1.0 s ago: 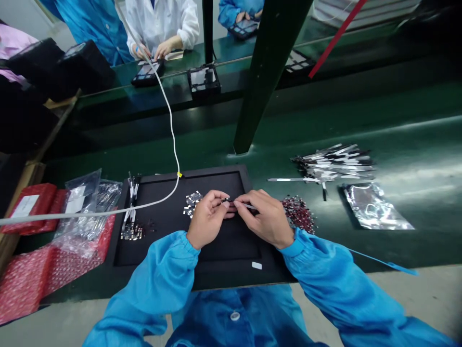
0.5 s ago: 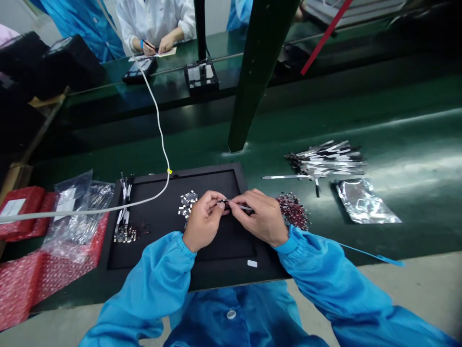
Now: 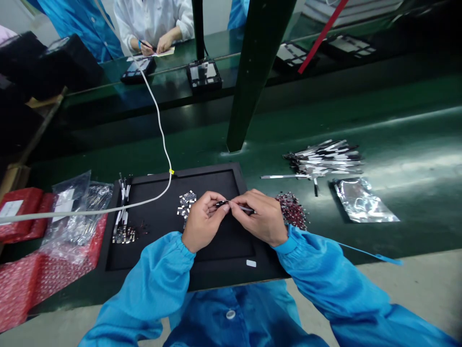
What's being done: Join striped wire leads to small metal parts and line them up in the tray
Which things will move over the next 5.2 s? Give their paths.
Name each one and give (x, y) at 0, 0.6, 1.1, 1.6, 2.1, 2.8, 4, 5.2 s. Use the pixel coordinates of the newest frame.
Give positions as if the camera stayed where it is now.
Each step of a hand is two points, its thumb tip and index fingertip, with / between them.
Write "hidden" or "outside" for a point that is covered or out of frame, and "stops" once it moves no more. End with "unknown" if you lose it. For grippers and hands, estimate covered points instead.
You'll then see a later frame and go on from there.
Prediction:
black-and-white striped lead: (244, 208) (243, 208) (243, 209) (243, 207) (243, 210) (224, 191) (214, 178) (214, 180)
small flat metal part: (221, 204) (220, 204) (220, 206) (219, 206) (216, 201) (211, 195) (220, 206) (222, 205)
tiny component with red wires: hidden hidden hidden hidden hidden hidden (244, 200) (234, 207)
left hand: (230, 206)/(225, 204) (227, 205)/(228, 204) (226, 207)/(226, 208) (224, 206)/(227, 207) (223, 209)/(231, 210) (220, 197)/(211, 188) (223, 205)/(225, 201) (230, 208)/(226, 197)
right hand: (233, 202)/(232, 209) (233, 206)/(229, 209) (232, 207)/(230, 210) (232, 206)/(229, 204) (234, 206)/(232, 212) (294, 175)/(290, 177) (247, 202)/(245, 199) (238, 208)/(238, 212)

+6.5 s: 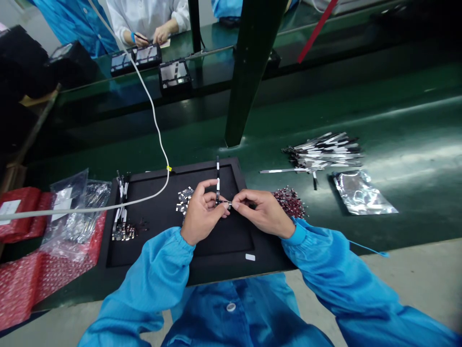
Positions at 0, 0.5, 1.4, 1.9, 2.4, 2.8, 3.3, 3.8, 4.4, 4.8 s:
black-and-white striped lead: (218, 180) (219, 180) (221, 181) (222, 181) (203, 213) (109, 214) (113, 210) hidden hidden hidden
small flat metal part: (225, 204) (226, 203) (228, 209) (229, 207) (193, 239) (109, 244) (111, 242) hidden hidden hidden
tiny component with red wires: (231, 203) (231, 203) (233, 209) (234, 208) (213, 247) (137, 237) hidden hidden hidden hidden
small flat metal part: hidden hidden hidden hidden hidden hidden hidden (183, 215) (222, 190) (217, 189)
left hand: (230, 204)/(218, 184) (232, 204)/(217, 183) (233, 209)/(229, 205) (235, 208)/(229, 205) (203, 250)/(202, 225) (119, 243)/(113, 222) (164, 230)/(166, 222) (187, 219)/(182, 221) (225, 197)/(226, 186) (222, 194)/(220, 186)
right hand: (234, 204)/(234, 209) (234, 203)/(235, 209) (232, 208)/(233, 209) (232, 207)/(233, 209) (233, 207)/(229, 197) (231, 207)/(229, 201) (231, 207)/(229, 200) (278, 224)/(255, 194) (328, 170)/(326, 171) (304, 172)/(300, 172)

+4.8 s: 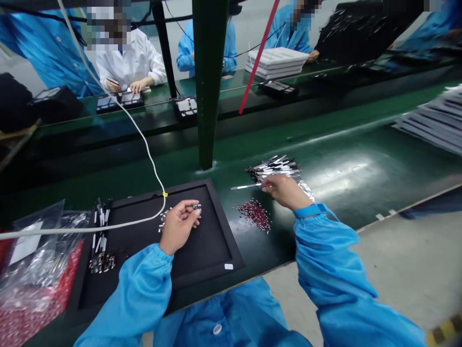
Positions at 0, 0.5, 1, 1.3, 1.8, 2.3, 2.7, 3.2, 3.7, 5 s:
black-and-white striped lead: hidden hidden hidden (248, 178) (231, 193) (211, 212) (212, 213) (214, 214) (217, 215) (217, 216)
small flat metal part: (196, 207) (201, 214) (197, 215) (196, 210) (198, 212) (198, 213) (202, 216) stops
left hand: (201, 211)/(199, 204) (203, 212)/(200, 209) (204, 214)/(196, 209) (198, 210)/(193, 208) (200, 212)/(196, 210) (203, 214)/(201, 208) (205, 220)/(206, 213) stops
right hand: (265, 188)/(262, 188) (237, 187)/(237, 190) (242, 183)/(242, 186) (243, 181)/(241, 182) (247, 176)/(244, 178) (213, 213)/(205, 212) (213, 215)/(204, 211) (214, 217)/(205, 213) (212, 217)/(207, 212) (214, 216)/(210, 218)

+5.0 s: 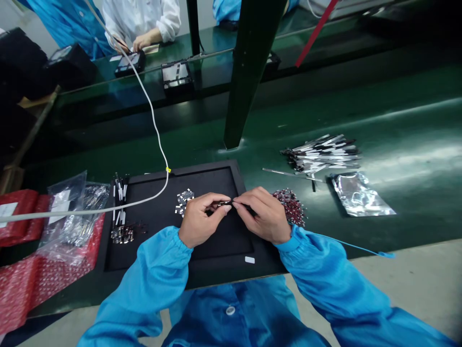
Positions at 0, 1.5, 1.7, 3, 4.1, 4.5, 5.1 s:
black-and-white striped lead: (242, 204) hidden (240, 182) (217, 168) (214, 171) (212, 172) (218, 176)
small flat metal part: (223, 203) (217, 202) (209, 188) hidden hidden (221, 192) (225, 202)
tiny component with red wires: hidden hidden hidden hidden hidden (231, 195) (233, 204)
left hand: (229, 207)/(231, 201) (222, 203)/(225, 205) (218, 194)/(211, 185) (229, 197)/(220, 193) unknown
right hand: (237, 204)/(233, 205) (247, 197)/(242, 190) (288, 176)/(283, 178) (226, 195)/(223, 187) (227, 201)/(224, 195) (230, 200)/(230, 198) (236, 206)/(235, 209)

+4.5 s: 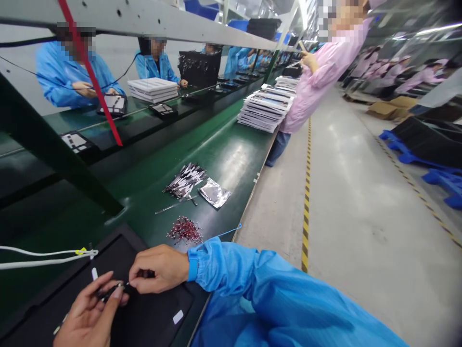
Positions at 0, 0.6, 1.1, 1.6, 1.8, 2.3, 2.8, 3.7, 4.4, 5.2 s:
black-and-white striped lead: (95, 276) (103, 276) (103, 277) (103, 280) (104, 279) (109, 276) (111, 276) (108, 276) stops
small flat metal part: (118, 287) (121, 300) (121, 303) (123, 304) (123, 304) (126, 302) stops
tiny component with red wires: (127, 284) (134, 293) (134, 294) (137, 293) (137, 293) (137, 293) (137, 293) (137, 294) (138, 291) (140, 297)
left hand: (122, 291)/(109, 280) (123, 299)/(120, 293) (123, 300)/(123, 296) (126, 301)/(125, 298) (127, 301)/(126, 299) (130, 302)/(130, 297) stops
right hand: (127, 291)/(130, 287) (134, 294)/(134, 299) (135, 295)/(136, 300) (137, 293)/(139, 299) (138, 293)/(138, 298) (139, 296)/(139, 302) (139, 295)/(140, 302) (136, 294)/(139, 300) (140, 292)/(140, 298) (132, 299)/(139, 300)

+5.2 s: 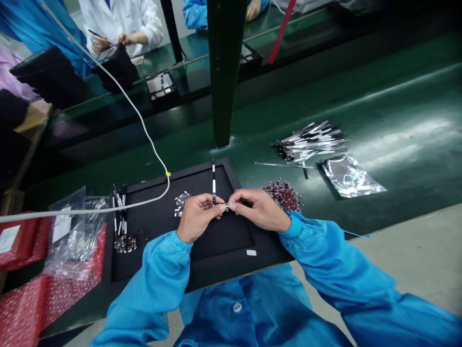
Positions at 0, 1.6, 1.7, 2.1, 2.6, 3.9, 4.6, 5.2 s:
black-and-white striped lead: (214, 181) (117, 222) (119, 222) (118, 222) hidden hidden hidden hidden
small flat metal part: (224, 206) (119, 256) (125, 258) (129, 254) hidden hidden hidden hidden
tiny component with red wires: (229, 207) (141, 252) (146, 253) (148, 246) hidden hidden hidden hidden
black-and-white striped lead: (276, 164) (276, 164) (276, 164) (276, 164) (276, 164) hidden (273, 181) (242, 194)
small flat metal part: hidden hidden hidden hidden hidden (216, 195) (220, 198) (224, 201)
left hand: (227, 206)/(224, 204) (127, 250)/(118, 235) (130, 246)/(121, 234) (126, 245)/(127, 238) (185, 224)/(184, 214) (215, 202)/(217, 197) (223, 203)/(222, 201) (231, 208)/(229, 208)

